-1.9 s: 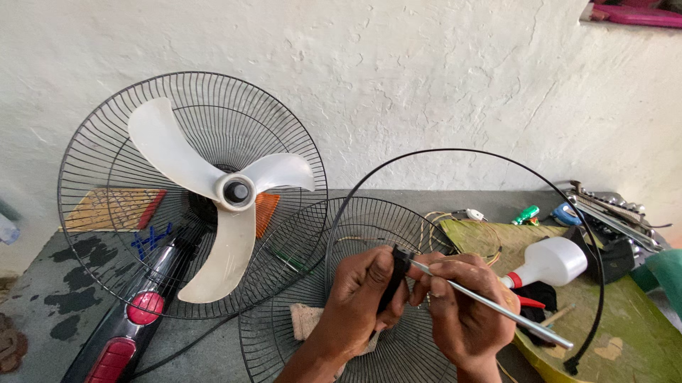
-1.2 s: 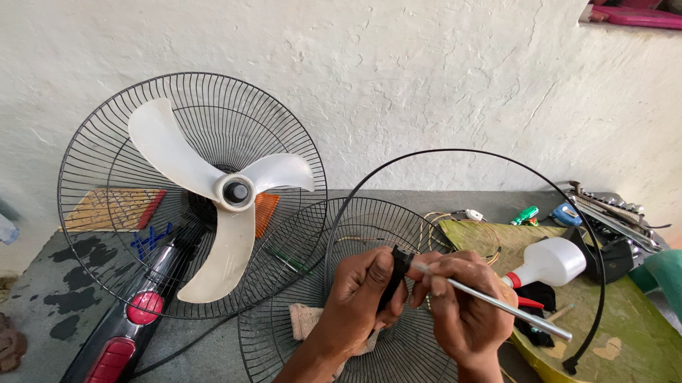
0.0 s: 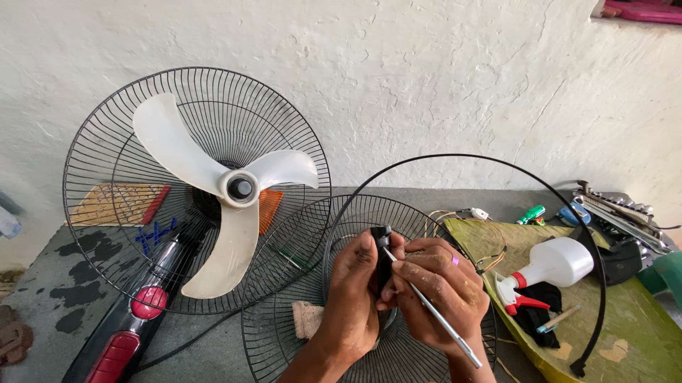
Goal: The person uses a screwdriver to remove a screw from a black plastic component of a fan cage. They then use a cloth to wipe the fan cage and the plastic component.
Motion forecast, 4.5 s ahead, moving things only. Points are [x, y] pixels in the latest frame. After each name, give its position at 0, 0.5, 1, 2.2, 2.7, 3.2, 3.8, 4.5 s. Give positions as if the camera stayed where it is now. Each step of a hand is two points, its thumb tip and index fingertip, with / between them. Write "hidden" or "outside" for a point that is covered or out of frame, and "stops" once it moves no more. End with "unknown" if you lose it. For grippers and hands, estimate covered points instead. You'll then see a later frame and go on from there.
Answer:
silver metal screwdriver shaft: [432, 307] [433, 306] [433, 303] [422, 310] [427, 317] [426, 318] [415, 318] [419, 318]
left hand: [364, 236]/[395, 246] [365, 237]/[396, 245] [363, 238]/[393, 245] [362, 245]/[387, 248] [363, 247]/[393, 252] [363, 251]/[391, 255] [361, 247]/[391, 254] [364, 252]/[394, 258]
right hand: [390, 272]/[401, 261] [392, 265]/[402, 257] [389, 265]/[399, 257] [389, 266]/[398, 263] [389, 267]/[403, 263] [389, 272]/[401, 268] [382, 281]/[395, 276] [392, 278]/[403, 275]

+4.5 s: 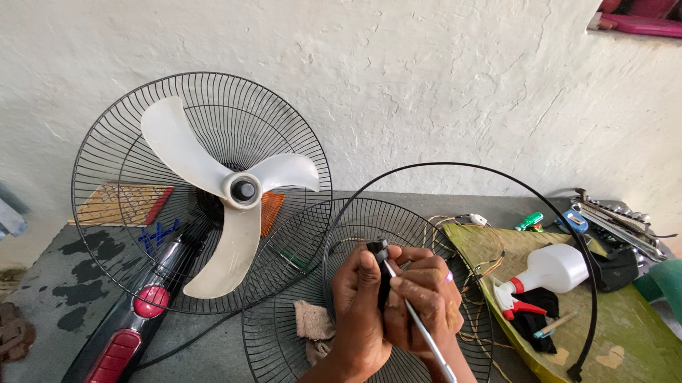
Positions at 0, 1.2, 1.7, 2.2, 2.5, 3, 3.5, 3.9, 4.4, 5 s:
black plastic fan cage rim strip: [497, 171] [495, 172] [497, 172] [499, 171] [514, 169] [505, 183] [497, 168] [501, 141] [557, 162] [571, 168]
silver metal screwdriver shaft: [418, 321] [425, 325] [419, 323] [394, 293] [376, 237] [399, 314] [391, 331] [439, 309] [436, 308] [433, 318]
left hand: [364, 255]/[394, 262] [366, 256]/[395, 263] [370, 253]/[393, 261] [376, 248]/[362, 232] [411, 277]/[398, 266] [390, 283]/[389, 262] [373, 294]/[374, 285] [348, 251]/[365, 259] [354, 259]/[365, 280] [351, 267]/[357, 287]
right hand: [391, 282]/[402, 279] [396, 283]/[405, 280] [392, 280]/[400, 274] [376, 270]/[375, 251] [377, 272]/[380, 247] [386, 280]/[374, 254] [365, 319]/[380, 311] [408, 302]/[392, 280] [415, 289]/[405, 269] [410, 299]/[403, 281]

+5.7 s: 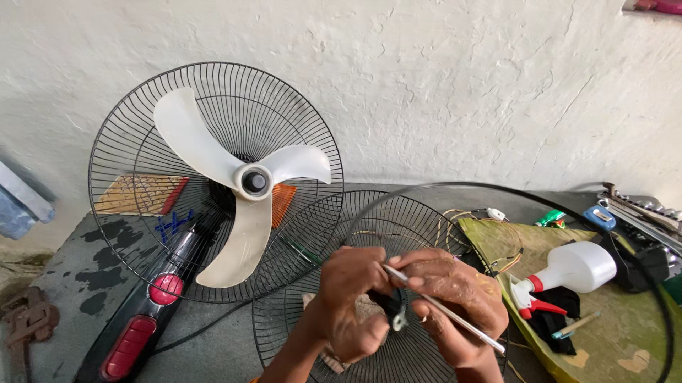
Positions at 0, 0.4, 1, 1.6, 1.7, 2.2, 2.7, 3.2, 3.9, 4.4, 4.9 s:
black plastic fan cage rim strip: [538, 198] [538, 200] [516, 192] [531, 191] [532, 193] [532, 193] [534, 186] [541, 188] [536, 192] [532, 196] [527, 197]
silver metal screwdriver shaft: [443, 309] [478, 319] [438, 349] [421, 347] [420, 348] [422, 344] [393, 343] [395, 349] [418, 350] [425, 361] [422, 362]
left hand: [384, 314]/[380, 299] [386, 321]/[375, 290] [347, 324]/[378, 302] [342, 313]/[367, 292] [341, 311]/[366, 293] [340, 308]/[367, 292] [355, 312]/[377, 299] [362, 304]/[380, 293] [345, 310]/[377, 299] [343, 316]/[374, 312] [342, 319]/[374, 310]
right hand: [413, 303]/[415, 285] [450, 323]/[432, 299] [422, 353]/[411, 324] [406, 342]/[398, 318] [405, 338]/[395, 315] [407, 338]/[398, 314] [375, 334]/[390, 325] [372, 319]/[388, 310] [398, 336]/[400, 315] [404, 354]/[401, 334] [409, 368]/[400, 339]

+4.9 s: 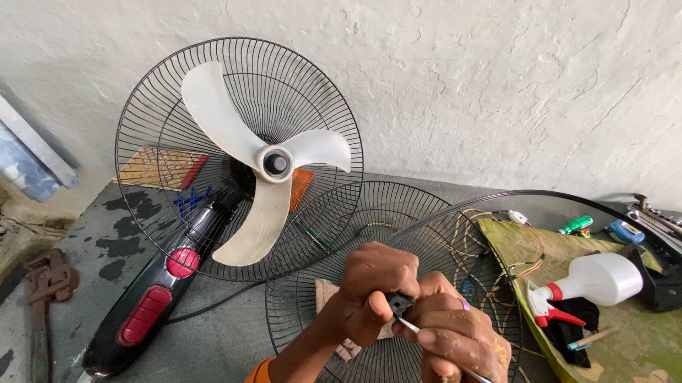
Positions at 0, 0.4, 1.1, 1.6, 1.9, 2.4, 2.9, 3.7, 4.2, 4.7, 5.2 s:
black plastic fan cage rim strip: [584, 199] [581, 202] [587, 190] [602, 188] [591, 187] [516, 199] [508, 196] [542, 196] [538, 197] [539, 197] [547, 198]
silver metal screwdriver shaft: [453, 359] [485, 350] [483, 266] [479, 280] [472, 261] [428, 271] [417, 273] [421, 276] [431, 263] [397, 259] [405, 252]
left hand: [377, 308]/[402, 303] [382, 299]/[397, 297] [400, 258]/[399, 251] [395, 250]/[398, 239] [372, 225]/[395, 213] [355, 221]/[392, 223] [357, 220]/[396, 224] [364, 220]/[396, 217] [362, 219]/[391, 221] [333, 214]/[375, 208] [328, 206]/[369, 212]
right hand: [438, 363]/[430, 333] [455, 342]/[433, 319] [428, 262]/[421, 254] [436, 262]/[426, 251] [437, 247]/[436, 238] [403, 256]/[404, 240] [396, 257]/[403, 245] [402, 259]/[406, 246] [415, 250]/[413, 234] [387, 253]/[388, 237] [391, 243]/[394, 233]

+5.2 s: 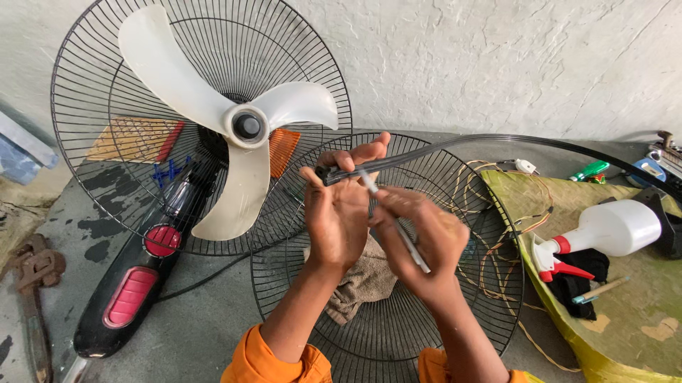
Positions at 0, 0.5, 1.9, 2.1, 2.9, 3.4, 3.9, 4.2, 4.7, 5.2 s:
black plastic fan cage rim strip: [570, 146] [581, 151] [588, 159] [584, 159] [578, 158] [528, 128] [589, 89] [623, 67] outside outside
silver metal screwdriver shaft: [395, 221] [387, 224] [425, 225] [432, 222] [443, 180] [467, 175] [634, 190] outside outside outside
left hand: [302, 174]/[351, 177] [301, 172]/[352, 170] [352, 205]/[383, 207] [337, 202]/[372, 198] [276, 237]/[341, 222] [54, 244]/[126, 235] unknown
right hand: [379, 212]/[381, 200] [375, 214]/[378, 198] [397, 215]/[391, 214] [409, 215]/[402, 206] [432, 166]/[433, 161] [453, 162]/[461, 152] [608, 162]/[646, 149] outside outside outside

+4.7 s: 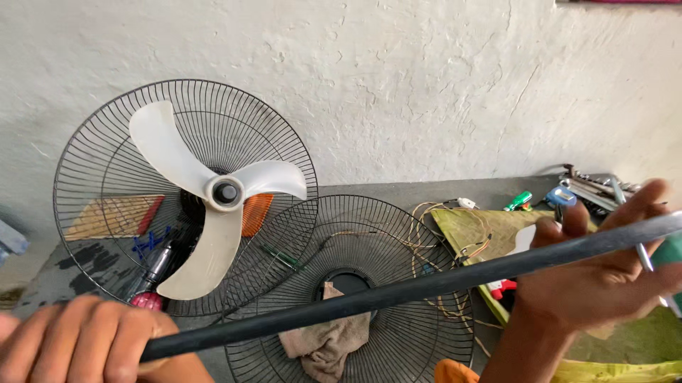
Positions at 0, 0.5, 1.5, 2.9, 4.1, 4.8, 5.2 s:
black plastic fan cage rim strip: [543, 257] [543, 233] [320, 222] [262, 231] [559, 186] [328, 131] [323, 126]
silver metal screwdriver shaft: [641, 248] [659, 289] [359, 252] [598, 219] [544, 218] [457, 213] [426, 221]
left hand: outside [111, 228]/[135, 265] [272, 199]/[300, 190] [251, 271]/[280, 228] [86, 244]/[118, 214] [365, 252]/[361, 247] [398, 298]/[383, 293]
right hand: [667, 263]/[624, 209] [671, 242]/[644, 220] [345, 258]/[338, 240] [567, 203]/[590, 204] [534, 200]/[524, 201] [435, 202]/[432, 185] [404, 201]/[394, 179]

